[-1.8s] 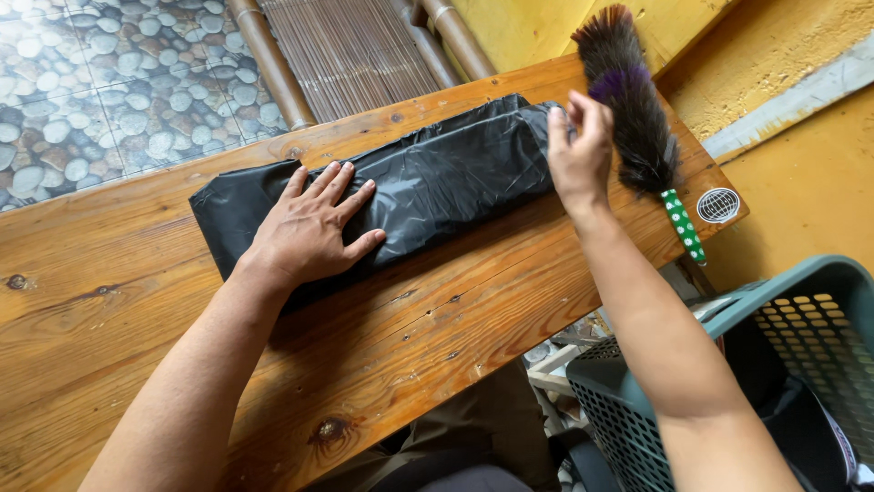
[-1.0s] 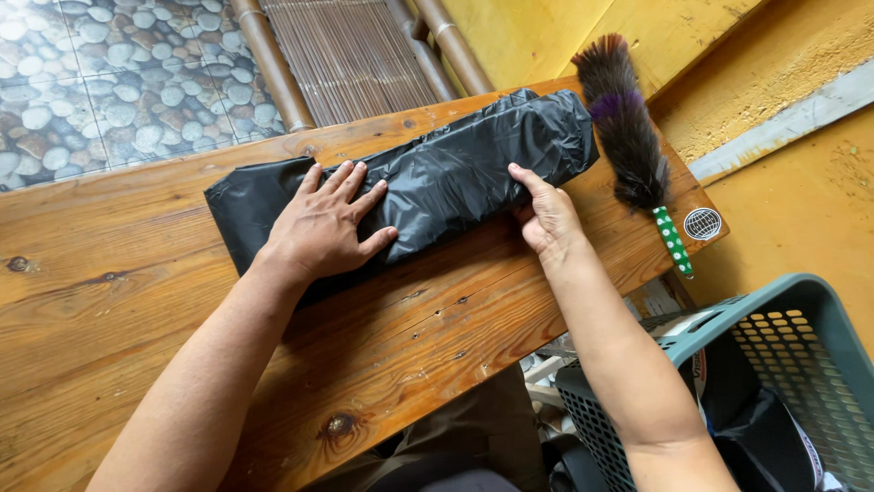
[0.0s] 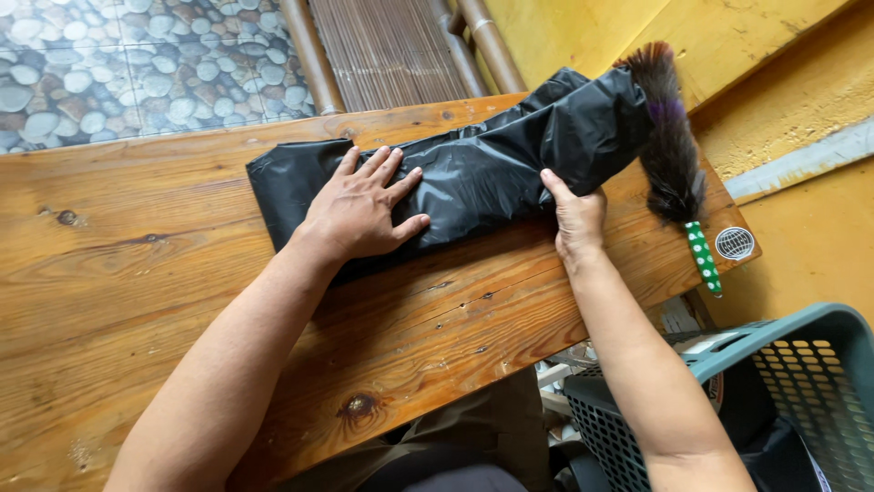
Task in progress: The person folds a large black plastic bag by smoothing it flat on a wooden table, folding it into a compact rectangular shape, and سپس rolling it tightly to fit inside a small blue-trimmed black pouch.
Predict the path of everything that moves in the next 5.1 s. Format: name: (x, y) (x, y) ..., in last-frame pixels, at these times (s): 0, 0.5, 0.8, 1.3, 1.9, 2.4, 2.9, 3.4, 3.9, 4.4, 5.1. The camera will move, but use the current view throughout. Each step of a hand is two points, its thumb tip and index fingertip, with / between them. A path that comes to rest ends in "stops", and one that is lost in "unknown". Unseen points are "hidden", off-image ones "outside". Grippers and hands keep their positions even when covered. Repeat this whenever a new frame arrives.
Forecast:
black plastic bag with blue trim: (448, 180) (446, 182) (446, 178) (439, 184) (426, 191) (421, 192) (442, 185) (439, 185) (436, 184) (433, 192) (429, 198)
right hand: (541, 168)/(562, 160) (551, 164)/(565, 163) (537, 172)/(565, 158) (546, 183)/(559, 178) (493, 209)/(519, 141) (472, 236)/(466, 155) (612, 126)/(639, 133) (468, 187)/(468, 150) (528, 138)/(526, 111) (524, 123)/(548, 125) (527, 126)/(532, 130)

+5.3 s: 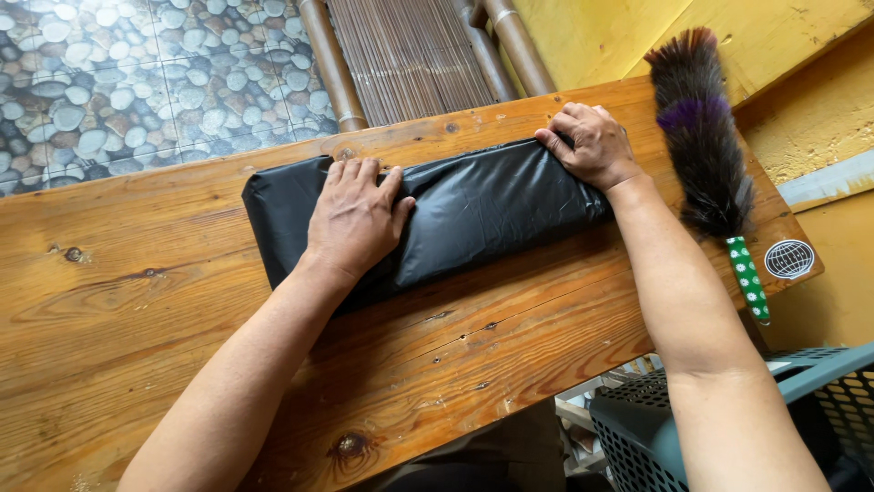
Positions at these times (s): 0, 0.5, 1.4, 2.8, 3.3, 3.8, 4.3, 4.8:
black plastic bag with blue trim: (434, 216) (439, 223) (454, 214) (458, 211) (462, 207) (447, 223) (418, 227) (409, 231)
left hand: (413, 203)/(399, 171) (423, 187)/(382, 169) (456, 229)/(447, 183) (455, 228)/(437, 178) (455, 227)/(437, 179) (443, 210)/(440, 168) (403, 175)/(412, 132) (408, 173)/(414, 135)
right hand: (538, 132)/(554, 137) (538, 135)/(554, 140) (546, 123)/(559, 136) (585, 231)/(586, 235) (533, 195)/(556, 198) (530, 230)/(525, 190) (459, 278)/(438, 221) (422, 300)/(408, 230)

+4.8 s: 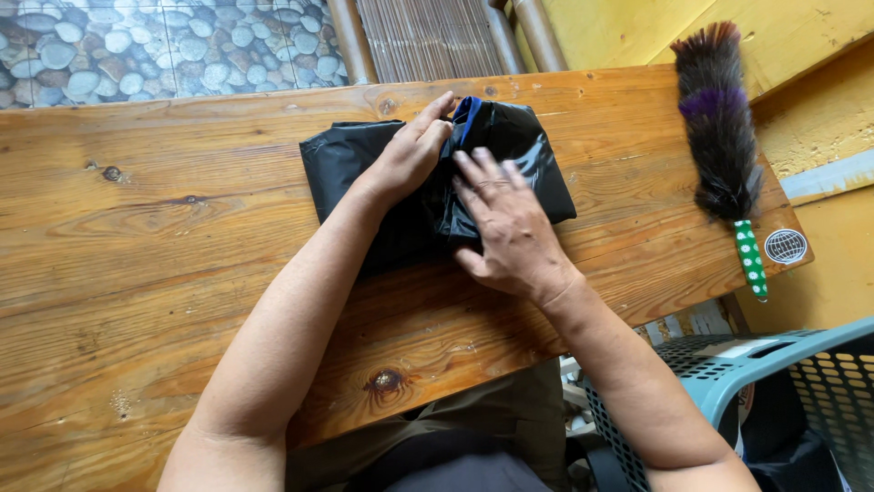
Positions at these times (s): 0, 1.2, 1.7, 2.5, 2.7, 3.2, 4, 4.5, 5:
black plastic bag with blue trim: (444, 184) (447, 165) (454, 174) (455, 171) (455, 170) (451, 167) (399, 163) (383, 170) (374, 179)
left hand: (446, 129)/(453, 92) (435, 229)/(452, 177) (436, 227)/(454, 194) (433, 227)/(447, 194) (432, 228)/(446, 193) (433, 231)/(438, 197) (425, 211)/(424, 200) (314, 133)/(322, 128) (364, 142)/(314, 159)
right hand: (454, 251)/(449, 180) (419, 260)/(441, 191) (496, 200)/(508, 172) (493, 198)/(500, 194) (473, 201)/(496, 194) (468, 207)/(497, 195) (435, 217)/(442, 168) (445, 236)/(410, 187) (427, 237)/(379, 201)

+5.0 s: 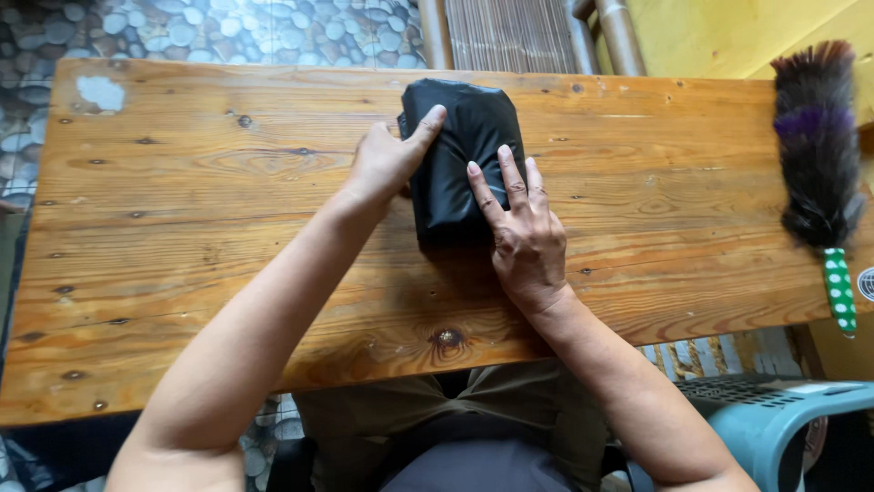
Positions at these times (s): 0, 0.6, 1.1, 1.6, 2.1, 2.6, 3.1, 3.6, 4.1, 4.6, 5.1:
black plastic bag with blue trim: (462, 153) (459, 127) (457, 127) (487, 135) (481, 151) (473, 155) (467, 159) (473, 164) (478, 167) (484, 168) (489, 172)
left hand: (458, 118)/(404, 134) (422, 78)/(405, 89) (418, 90)/(393, 90) (465, 139)/(436, 91) (460, 162)/(422, 120) (464, 170)/(429, 118) (464, 170)/(427, 117) (469, 177)/(432, 114) (473, 178)/(436, 115) (476, 178)/(439, 115) (480, 181)/(442, 118)
right hand: (504, 211)/(467, 170) (507, 215)/(540, 142) (517, 209)/(528, 138) (472, 194)/(527, 146) (493, 206)/(552, 79) (500, 195)/(494, 105) (488, 191)/(473, 122) (475, 132)/(469, 104) (478, 112)/(474, 101) (480, 121)/(476, 103) (486, 127)/(480, 115)

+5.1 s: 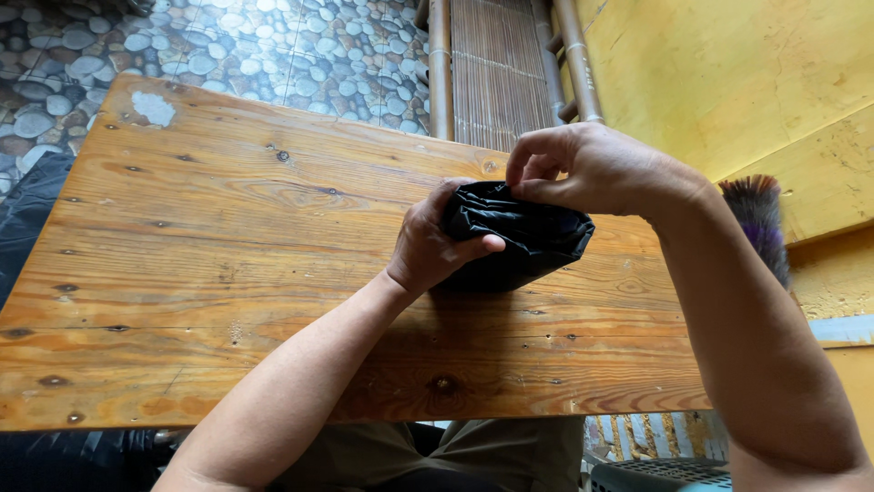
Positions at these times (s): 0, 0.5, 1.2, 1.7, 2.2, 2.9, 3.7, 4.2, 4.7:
black plastic bag with blue trim: (513, 236) (511, 237) (493, 234) (506, 237) (507, 237) (508, 238) (496, 245) (526, 229) (519, 230)
left hand: (503, 243)/(476, 185) (501, 245)/(474, 185) (500, 240)/(470, 189) (499, 239)/(474, 193) (497, 233)/(472, 197) (495, 229)/(468, 195) (500, 229)/(481, 194) (511, 213)/(472, 194) (500, 174)/(469, 180)
right hand: (520, 200)/(515, 190) (519, 200)/(513, 191) (506, 237)/(496, 192) (530, 263)/(531, 199) (526, 250)/(521, 208) (527, 241)/(538, 210) (504, 227)/(507, 169) (572, 170)/(559, 200) (576, 194)/(558, 225)

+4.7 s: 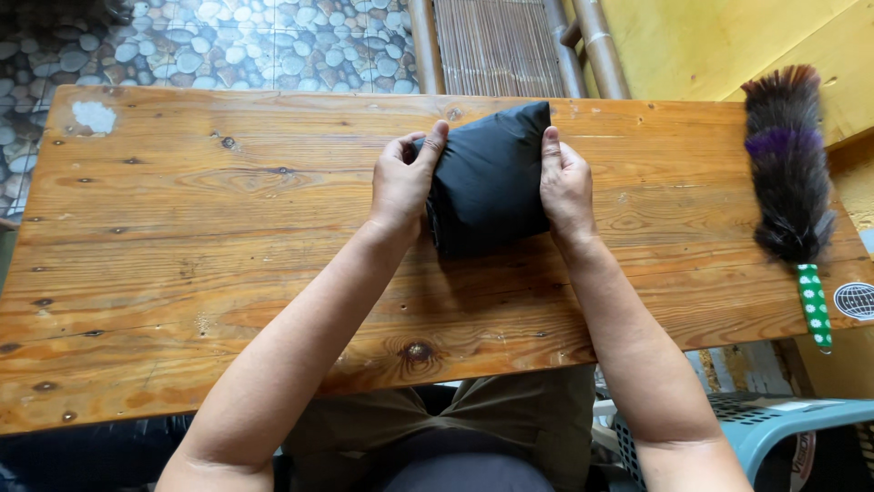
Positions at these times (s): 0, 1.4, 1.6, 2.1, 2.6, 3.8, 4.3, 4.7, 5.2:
black plastic bag with blue trim: (489, 180) (502, 180) (496, 178) (487, 186) (489, 184) (469, 159) (468, 154) stops
left hand: (449, 122)/(427, 135) (488, 146)/(461, 136) (478, 125)/(460, 128) (476, 125)/(462, 134) (472, 128)/(462, 137) (390, 102)/(425, 114) (384, 98)/(419, 119) (377, 112)/(414, 111) (380, 111)/(414, 110)
right hand: (549, 130)/(535, 168) (576, 138)/(552, 157) (566, 126)/(542, 156) (543, 127)/(524, 165) (554, 127)/(532, 162) (560, 196)/(546, 182) (505, 220)/(543, 172) (514, 214)/(545, 180) (517, 212)/(528, 181)

